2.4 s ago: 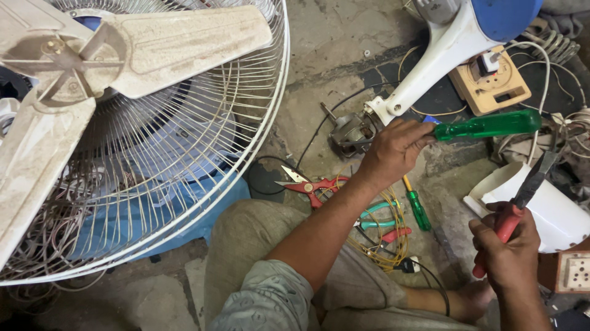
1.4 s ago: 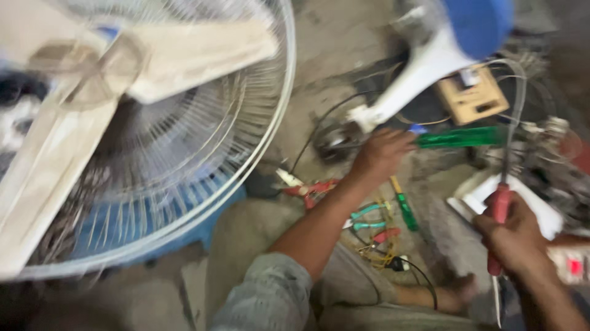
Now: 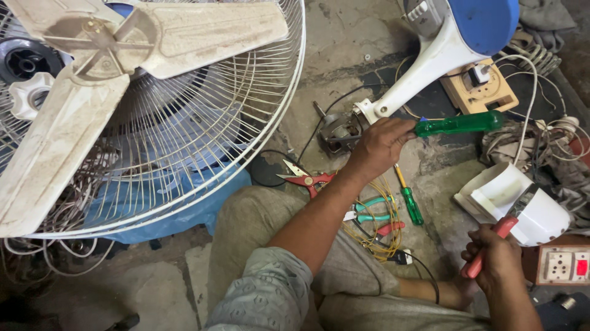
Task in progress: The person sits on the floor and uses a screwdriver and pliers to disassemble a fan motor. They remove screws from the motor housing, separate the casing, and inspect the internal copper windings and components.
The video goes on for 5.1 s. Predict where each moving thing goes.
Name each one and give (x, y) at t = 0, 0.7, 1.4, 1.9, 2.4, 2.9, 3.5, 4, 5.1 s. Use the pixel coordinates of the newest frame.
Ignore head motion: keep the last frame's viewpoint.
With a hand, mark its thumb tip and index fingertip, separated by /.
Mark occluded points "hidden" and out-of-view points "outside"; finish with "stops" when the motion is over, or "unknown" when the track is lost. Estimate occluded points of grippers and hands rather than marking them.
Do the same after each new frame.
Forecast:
large green-handled screwdriver: (433, 127) (437, 123) (432, 149) (425, 141) (413, 130) (416, 133) (407, 125) (402, 123) (386, 271)
red-handled pliers: (502, 230) (502, 229) (501, 228) (494, 225) (492, 226) (489, 224) hidden hidden (441, 221)
left hand: (409, 135)/(414, 123) (412, 133)/(416, 123) (407, 151)/(417, 138) (402, 147)/(408, 137) (394, 136)/(399, 124) (396, 139)/(400, 127) (387, 133)/(391, 120) (385, 131)/(390, 118) (378, 260)/(386, 258)
right hand: (476, 232)/(482, 228) (478, 197)/(491, 188) (475, 229)/(478, 226) (468, 228)/(475, 223) (465, 231)/(473, 224) (460, 232)/(472, 223) (512, 227)/(533, 210) (485, 195)/(499, 176) (429, 234)/(454, 221)

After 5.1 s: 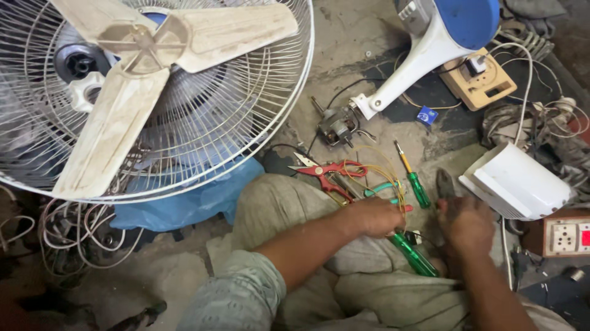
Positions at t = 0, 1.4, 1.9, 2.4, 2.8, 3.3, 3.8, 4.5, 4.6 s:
large green-handled screwdriver: (398, 241) (399, 198) stops
small green screwdriver with yellow shaft: (412, 176) (386, 174) (378, 169) (370, 159) (373, 160) (379, 162) (384, 161) (387, 163) (386, 170)
fan motor: (337, 125) (372, 128) (369, 124) (370, 125) (368, 124) (369, 122) (370, 124) stops
left hand: (390, 235)/(398, 233) (361, 154)/(349, 132) (359, 151)/(349, 132) (355, 153)/(345, 133) (356, 150)/(344, 134) (358, 150)/(342, 136) (359, 148)/(347, 128) stops
right hand: (438, 211)/(462, 197) (391, 187)/(394, 175) (383, 179)/(386, 170) (379, 181)/(376, 156) (376, 167)/(379, 169) (376, 173)/(382, 167) (383, 164)/(390, 162) (394, 165)/(395, 159) (394, 166)/(387, 174)

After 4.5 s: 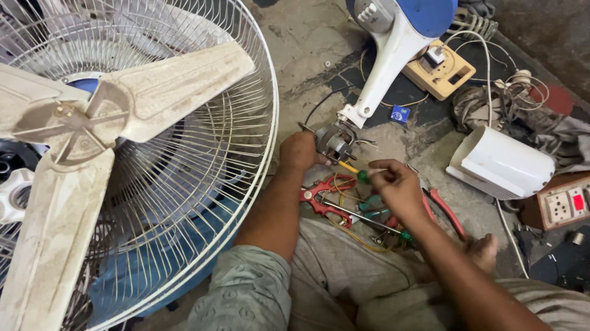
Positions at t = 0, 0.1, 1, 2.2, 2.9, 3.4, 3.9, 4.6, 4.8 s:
left hand: (327, 165)/(312, 148) (326, 165)/(312, 148) (326, 164)/(311, 148) (328, 163)/(313, 149) (329, 164)/(313, 149) (329, 163)/(314, 148) (315, 148)/(313, 148) (327, 165)/(312, 149) (328, 164)/(313, 147)
right hand: (368, 175)/(366, 167) (368, 174)/(363, 183) (382, 168)/(372, 166) (368, 181)/(366, 185) (363, 182)/(371, 173) (362, 179)/(375, 174) stops

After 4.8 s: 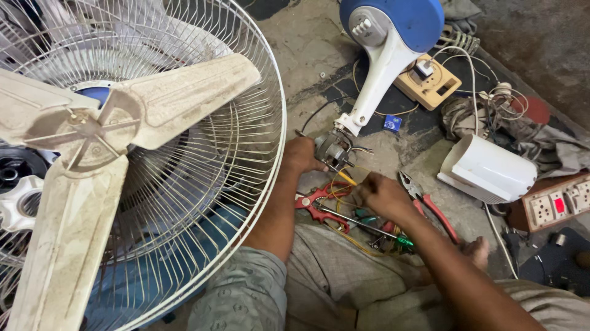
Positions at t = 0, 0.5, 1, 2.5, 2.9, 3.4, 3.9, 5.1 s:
small green screwdriver with yellow shaft: (356, 184) (362, 184) (355, 183) (352, 176) (355, 178) (370, 185) (377, 213) (377, 213)
left hand: (324, 172)/(309, 155) (324, 172)/(308, 157) (323, 171)/(309, 156) (318, 170)/(306, 154) (321, 171)/(308, 153) (315, 170)/(307, 158) (314, 167)/(308, 153) (314, 165)/(317, 145)
right hand: (358, 190)/(367, 185) (358, 195)/(366, 181) (357, 186)/(356, 186) (351, 179)/(355, 173) (345, 177)/(349, 172) (338, 190)/(344, 170) (339, 191)/(343, 178) (331, 167)/(328, 173)

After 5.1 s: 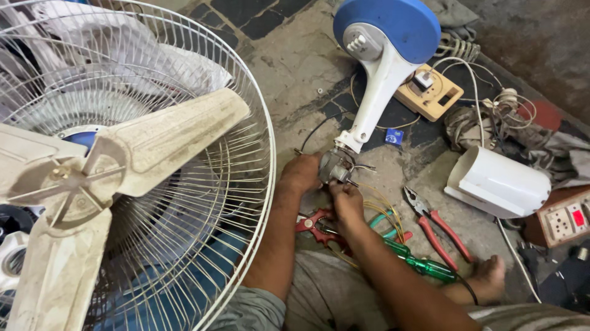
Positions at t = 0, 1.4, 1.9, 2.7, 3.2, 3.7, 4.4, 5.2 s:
fan motor: (336, 167) (337, 168) (336, 167) (336, 168) (356, 167) (511, 107) (460, 106) (469, 114)
white fan stand with blue base: (385, 63) (385, 63) (385, 63) (385, 63) (382, 52) (409, 11) (360, 167) (368, 164)
metal motor end cover: hidden hidden hidden hidden hidden (561, 113) (484, 121) (497, 129)
left hand: (317, 184)/(318, 163) (312, 173)/(316, 163) (312, 176)/(316, 156) (316, 178)/(331, 148) (347, 191)/(358, 142) (493, 172)/(537, 32) (438, 162)/(470, 53) (443, 168)/(489, 58)
right hand: (334, 184)/(332, 190) (348, 191)/(347, 195) (377, 216)/(377, 215) (363, 190)/(366, 178) (351, 196)/(363, 141) (525, 135)/(510, 73) (512, 95)/(456, 107) (528, 109)/(475, 120)

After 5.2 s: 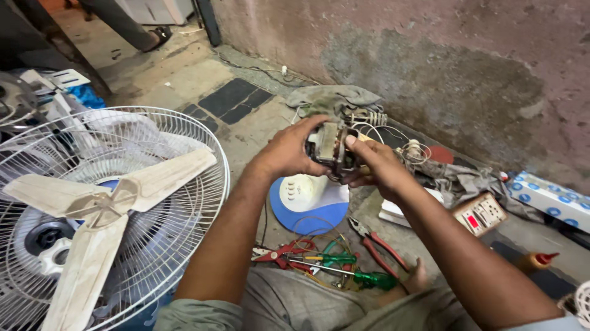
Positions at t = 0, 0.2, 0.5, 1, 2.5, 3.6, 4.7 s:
fan motor: (331, 146) (330, 145) (329, 146) (332, 150) (321, 139) (320, 134) (308, 128)
metal motor end cover: (347, 152) (346, 151) (346, 151) (349, 156) (330, 140) (330, 135) (371, 243)
left hand: (323, 175)/(327, 119) (320, 174)/(322, 116) (318, 175)/(322, 118) (320, 180)/(327, 120) (315, 160)/(316, 104) (316, 159)/(312, 103) (306, 154)/(302, 97)
right hand: (352, 139)/(347, 151) (345, 179)/(364, 123) (331, 180)/(340, 120) (336, 183)/(343, 126) (338, 160)/(340, 152) (348, 155)/(372, 126) (365, 261)/(374, 233)

